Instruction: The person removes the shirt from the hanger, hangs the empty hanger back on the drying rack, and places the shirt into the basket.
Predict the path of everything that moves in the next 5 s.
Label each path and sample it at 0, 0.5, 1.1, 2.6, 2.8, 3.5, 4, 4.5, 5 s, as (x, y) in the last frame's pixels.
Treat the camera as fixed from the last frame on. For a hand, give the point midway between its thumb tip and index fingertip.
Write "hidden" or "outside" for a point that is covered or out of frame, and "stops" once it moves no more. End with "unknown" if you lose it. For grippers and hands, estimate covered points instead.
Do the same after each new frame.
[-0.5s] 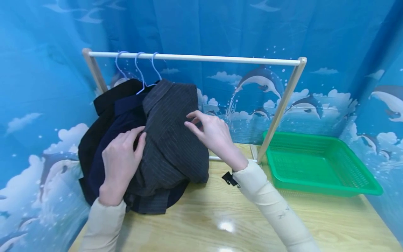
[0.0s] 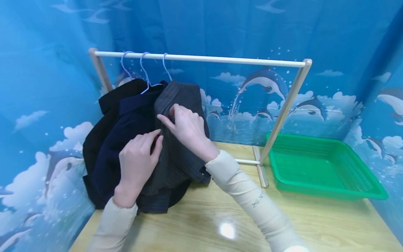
dark gray pinstriped shirt: (176, 147) (178, 147) (181, 149) (210, 152) (214, 157) (219, 165) (220, 166) (222, 167) (224, 167)
light blue wire hanger: (171, 81) (175, 82) (183, 79) (230, 100) (236, 106) (242, 125) (244, 126) (240, 127) (232, 125)
left hand: (159, 133) (165, 135) (158, 128) (170, 116) (174, 112) (180, 107) (187, 127) (184, 133) (175, 135)
right hand: (166, 117) (170, 117) (188, 109) (246, 129) (255, 131) (267, 143) (270, 141) (268, 141) (272, 144)

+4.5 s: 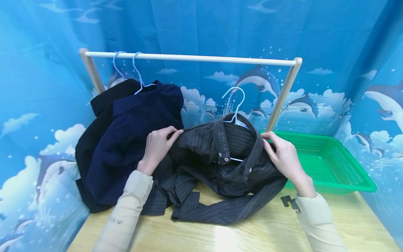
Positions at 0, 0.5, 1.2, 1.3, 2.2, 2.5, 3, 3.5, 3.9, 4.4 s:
dark gray pinstriped shirt: (217, 165) (219, 166) (221, 175) (221, 175) (223, 174) (223, 174) (223, 175) (219, 176) stops
light blue wire hanger: (234, 126) (226, 124) (229, 137) (229, 137) (233, 136) (233, 135) (231, 137) (226, 140) (217, 146) (222, 145)
left hand: (179, 133) (170, 135) (182, 149) (182, 150) (180, 151) (179, 150) (180, 150) (183, 151) (193, 152) (194, 150)
right hand: (262, 139) (266, 141) (270, 148) (270, 149) (275, 148) (274, 149) (271, 149) (264, 151) (255, 155) (259, 152)

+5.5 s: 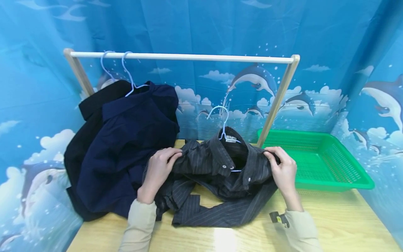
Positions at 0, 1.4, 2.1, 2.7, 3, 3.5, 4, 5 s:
dark gray pinstriped shirt: (217, 176) (217, 178) (215, 178) (215, 179) (212, 178) stops
light blue wire hanger: (224, 141) (205, 145) (202, 144) (201, 148) (198, 144) (212, 156) (218, 162) (231, 157)
left hand: (181, 153) (187, 147) (184, 146) (181, 146) (179, 145) (191, 152) (196, 155) (190, 154)
right hand: (264, 151) (268, 149) (262, 150) (279, 147) (269, 150) (248, 154) (240, 164) (261, 156)

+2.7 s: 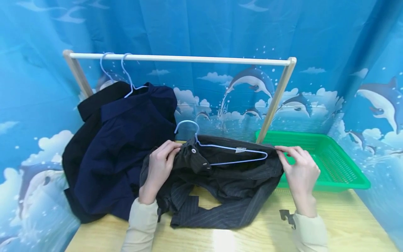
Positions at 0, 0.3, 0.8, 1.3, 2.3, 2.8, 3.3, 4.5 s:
dark gray pinstriped shirt: (214, 179) (211, 179) (208, 180) (205, 180) (208, 179) (208, 180) (204, 182) (201, 185)
light blue wire hanger: (200, 148) (196, 145) (211, 156) (216, 163) (230, 157) (259, 148) (274, 144) (237, 115)
left hand: (180, 147) (178, 146) (190, 153) (195, 156) (189, 155) (174, 150) (174, 149) (189, 155)
right hand: (277, 148) (267, 151) (246, 155) (238, 164) (259, 156) (289, 151) (304, 148) (263, 119)

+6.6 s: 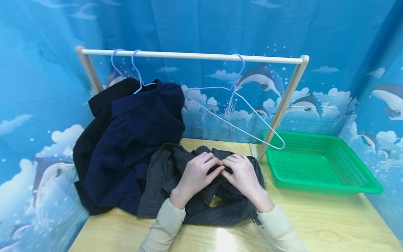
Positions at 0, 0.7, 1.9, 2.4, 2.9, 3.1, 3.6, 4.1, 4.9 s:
dark gray pinstriped shirt: (207, 185) (209, 182) (213, 183) (218, 187) (218, 187) (218, 187) (218, 187) (222, 185) (228, 187)
left hand: (222, 167) (198, 153) (179, 141) (231, 189) (223, 182) (204, 173) (186, 183) (211, 158) (227, 183)
right hand: (219, 168) (244, 168) (243, 195) (244, 197) (238, 178) (229, 186) (231, 190) (232, 194) (233, 179)

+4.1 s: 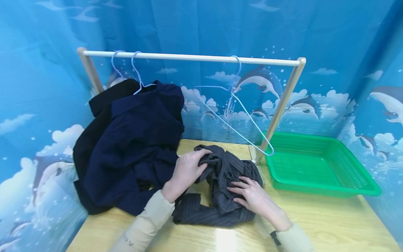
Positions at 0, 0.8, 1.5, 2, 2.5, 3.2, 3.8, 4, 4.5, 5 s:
dark gray pinstriped shirt: (220, 185) (226, 187) (226, 187) (228, 185) (229, 183) (228, 184) (226, 186) (228, 186) (251, 171) (279, 167)
left hand: (209, 159) (225, 183) (207, 200) (198, 194) (226, 169) (224, 186) (224, 186) (226, 184) (251, 172) (285, 176)
right hand: (230, 195) (231, 180) (234, 185) (234, 186) (232, 191) (230, 184) (227, 187) (230, 186) (255, 173) (285, 172)

